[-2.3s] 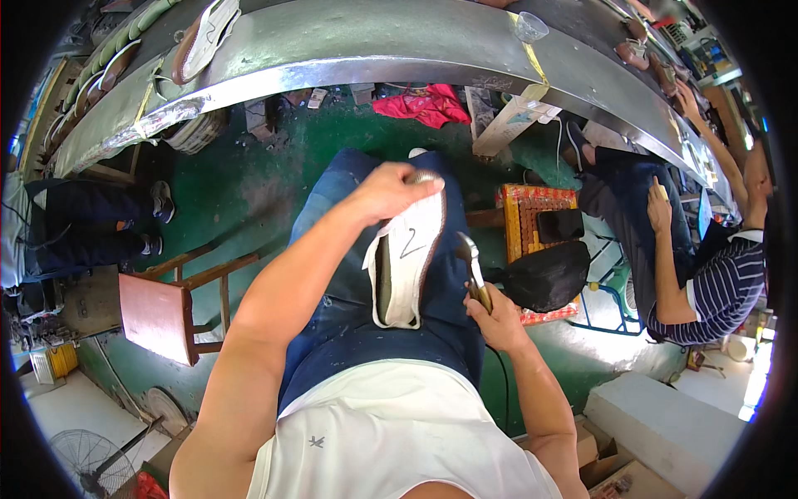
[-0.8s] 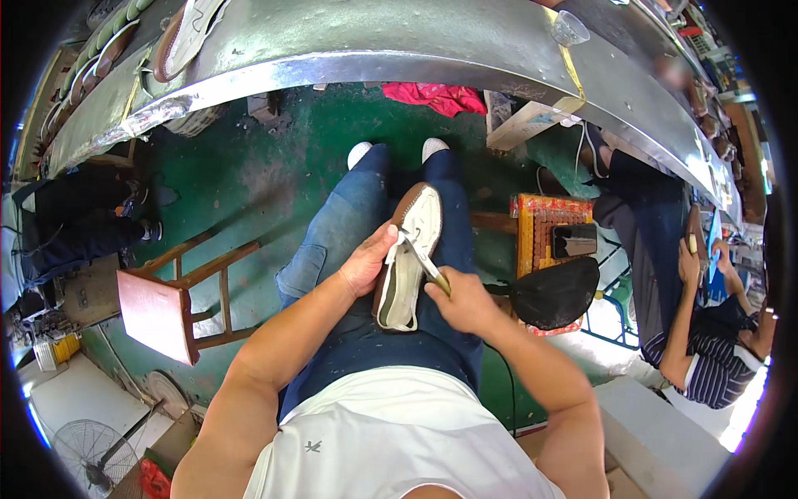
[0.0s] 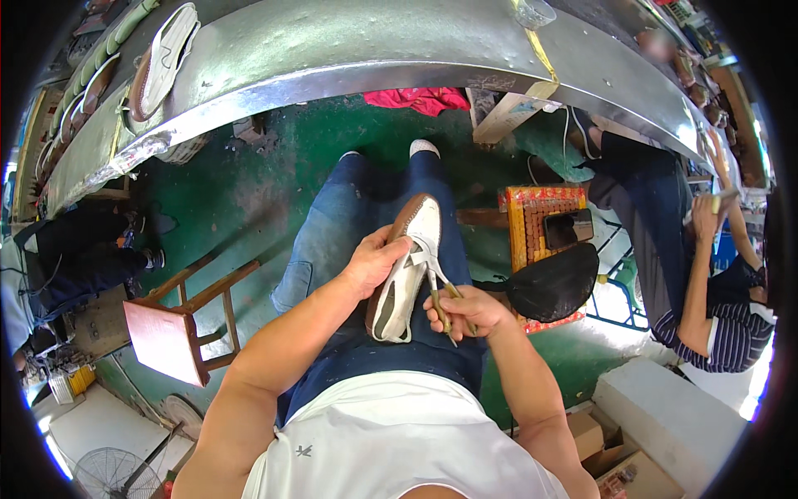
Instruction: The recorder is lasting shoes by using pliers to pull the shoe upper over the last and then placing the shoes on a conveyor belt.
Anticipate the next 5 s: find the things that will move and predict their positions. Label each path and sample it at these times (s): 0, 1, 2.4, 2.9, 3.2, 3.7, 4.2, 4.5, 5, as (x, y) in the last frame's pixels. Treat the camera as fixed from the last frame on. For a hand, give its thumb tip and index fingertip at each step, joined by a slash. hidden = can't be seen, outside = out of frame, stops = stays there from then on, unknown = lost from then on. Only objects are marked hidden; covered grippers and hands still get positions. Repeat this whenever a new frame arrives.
metal lasting pliers: (435, 281) (431, 243) (422, 300) (408, 315) (424, 322) (416, 327) (416, 329) (424, 338) (424, 345)
left hand: (411, 240)/(413, 229) (418, 249)/(416, 238) (410, 268)/(404, 235) (404, 264)/(395, 236) (410, 286)/(398, 243) (411, 282)/(396, 238) (408, 279)/(393, 238) (412, 283)/(391, 239) (405, 306)/(383, 258)
right hand: (441, 301)/(427, 305) (446, 260)/(461, 268) (441, 323)/(444, 311) (425, 338)/(433, 327) (438, 347)/(445, 340) (437, 356)/(439, 347) (441, 354)/(444, 345) (452, 355)/(453, 349) (457, 364)/(460, 356)

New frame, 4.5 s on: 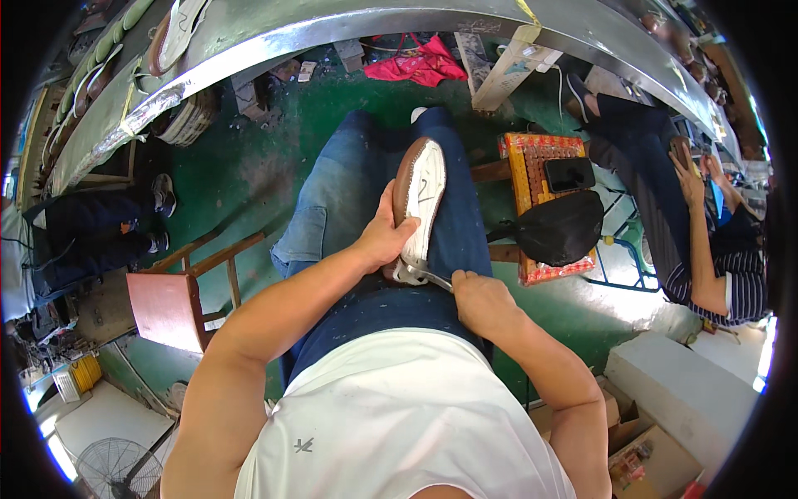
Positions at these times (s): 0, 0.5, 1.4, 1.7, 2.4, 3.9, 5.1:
metal lasting pliers: (433, 278) (433, 286) (436, 174) (494, 136) (594, 23) (596, 28) (616, 7)
brown laced shoe on a last: (416, 212) (420, 210) (417, 211) (408, 201) outside outside outside
left hand: (417, 220)/(394, 182) (412, 246)/(387, 201) (409, 256)/(390, 198) (410, 169)/(414, 172) outside outside outside
right hand: (462, 296)/(463, 289) (468, 305)/(471, 297) (450, 187)/(458, 209) (505, 158)/(504, 170) (598, 37)/(612, 38) (601, 40)/(614, 40) (599, 17)/(600, 16)

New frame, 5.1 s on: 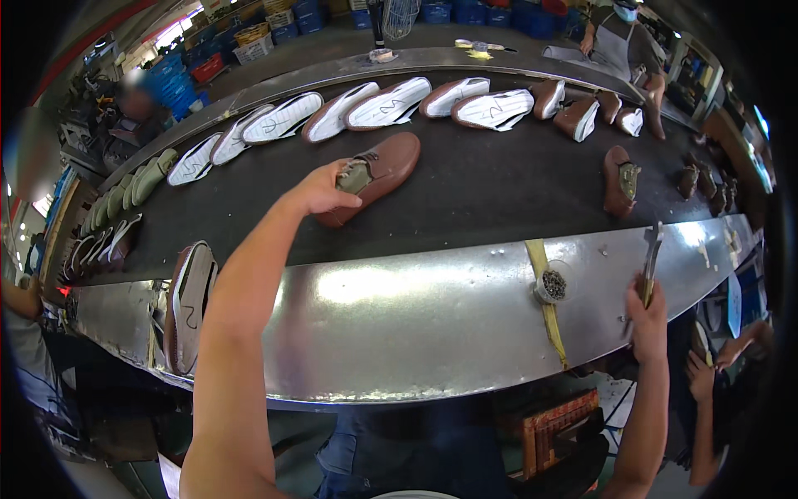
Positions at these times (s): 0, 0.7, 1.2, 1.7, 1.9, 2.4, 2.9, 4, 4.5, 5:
metal lasting pliers: (651, 264) (408, 207) (425, 205) (495, 204) (573, 184) (559, 195) (552, 191) (459, 457) (476, 467) (494, 486)
brown laced shoe on a last: (370, 176) (379, 173) (384, 174) (368, 177) (388, 177) stops
brown shoe on a last, white insole: (188, 307) (188, 307) (188, 307) (188, 307) (188, 307) (188, 307) (188, 307) (186, 289) (335, 490) (404, 491)
pair of brown shoes with white insoles: (484, 106) (484, 106) (484, 106) (484, 106) (484, 106) (500, 106) (504, 110) (272, 329) stops
left hand: (360, 201)/(355, 166) (372, 211)/(343, 163) (381, 215)/(364, 168) (365, 191)/(333, 144) (402, 148)/(388, 110) (477, 105)/(452, 98) (501, 119)/(469, 112) (185, 313)/(177, 312) outside/(317, 472) (438, 473)/(433, 445)
right hand: (629, 293)/(631, 280) (410, 225)/(413, 226) (435, 233)/(447, 236) (504, 253)/(504, 243) (580, 214)/(585, 195) (570, 219)/(575, 200) (566, 218)/(571, 199) (458, 476)/(470, 459) (461, 487)/(465, 478) outside/(478, 497)

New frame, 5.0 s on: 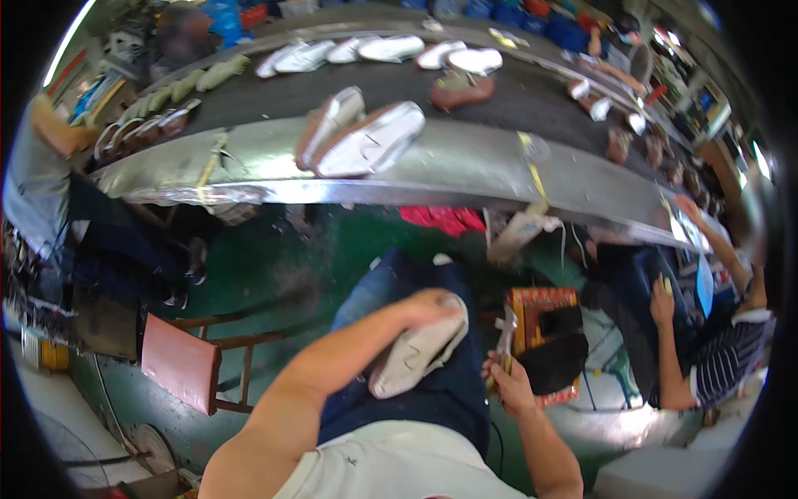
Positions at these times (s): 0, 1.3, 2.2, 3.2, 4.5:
metal lasting pliers: (506, 339) (408, 346) (405, 329) (463, 382) (489, 345)
brown shoe on a last, white insole: (419, 346) (367, 349) (378, 350) (393, 374) (428, 346)
left hand: (458, 315)/(451, 298) (362, 314)/(366, 288) (369, 314)/(371, 289) (392, 413)/(403, 389) (418, 332)/(421, 327)
right hand: (491, 367)/(489, 357) (417, 374)/(405, 370) (411, 352)/(416, 346) (412, 395)/(427, 365) (480, 374)/(479, 362)

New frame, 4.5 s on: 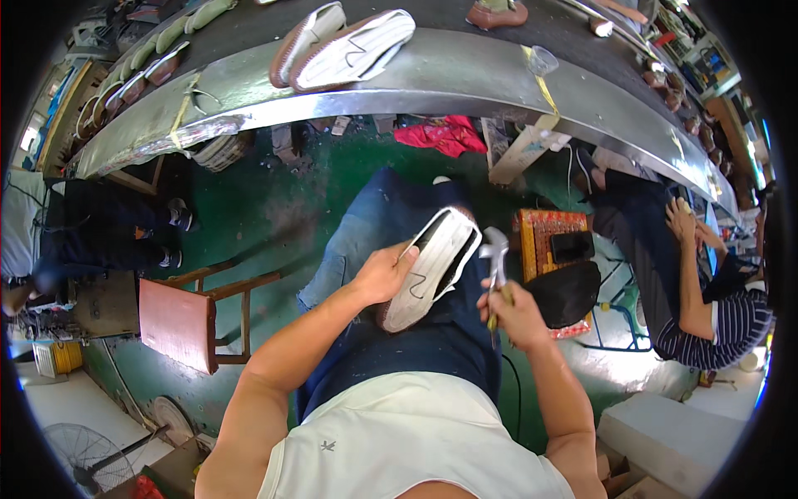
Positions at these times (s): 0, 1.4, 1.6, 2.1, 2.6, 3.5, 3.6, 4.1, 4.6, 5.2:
metal lasting pliers: (496, 266) (439, 292) (460, 269) (478, 266) (466, 260) (508, 279) (507, 281) (468, 287) (457, 288) (463, 267)
brown shoe on a last, white insole: (429, 268) (436, 270) (435, 271) (439, 271) (444, 272) (443, 245) (445, 246) (436, 275) stops
left hand: (416, 252)/(419, 247) (409, 250)/(415, 255) (413, 257)/(417, 252) (434, 277)/(443, 249) (429, 294)/(428, 258) (449, 261)/(437, 188) (471, 234)/(453, 189) (421, 255)/(426, 248) (424, 249)/(431, 246) (422, 238)/(431, 247)
right hand: (488, 299)/(486, 284) (453, 318)/(456, 295) (473, 302)/(475, 274) (485, 291)/(487, 287) (472, 281)/(478, 278) (504, 300)/(495, 300) (501, 306)/(494, 301) (481, 312)/(482, 291) (461, 309)/(465, 298) (464, 295)/(468, 297)

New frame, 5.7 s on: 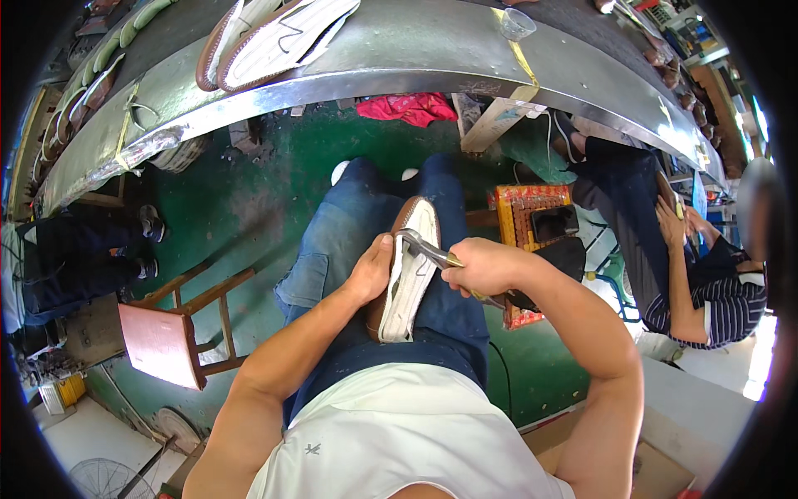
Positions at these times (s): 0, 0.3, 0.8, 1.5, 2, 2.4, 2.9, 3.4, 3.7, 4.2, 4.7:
metal lasting pliers: (435, 254) (424, 262) (429, 279) (430, 231) (427, 292) (438, 299) (431, 320) (434, 327) (433, 313) (472, 295) (474, 306)
left hand: (387, 238)/(400, 241) (392, 233)/(404, 233) (408, 238)/(406, 233) (416, 246)/(402, 240) (418, 243)/(409, 237) (419, 273)/(399, 232) (407, 289)/(385, 240) (402, 318)/(377, 260) (405, 322)/(377, 260) (384, 219)/(409, 215) (375, 228)/(409, 234)
right hand: (443, 280)/(455, 285) (426, 284)/(439, 287) (420, 290)/(420, 304) (440, 254)/(452, 264) (445, 312)/(450, 295) (452, 321)/(458, 319) (447, 342)/(455, 332) (451, 342)/(466, 337) (443, 328)/(451, 322) (470, 311)/(470, 319) (479, 330)/(481, 324)

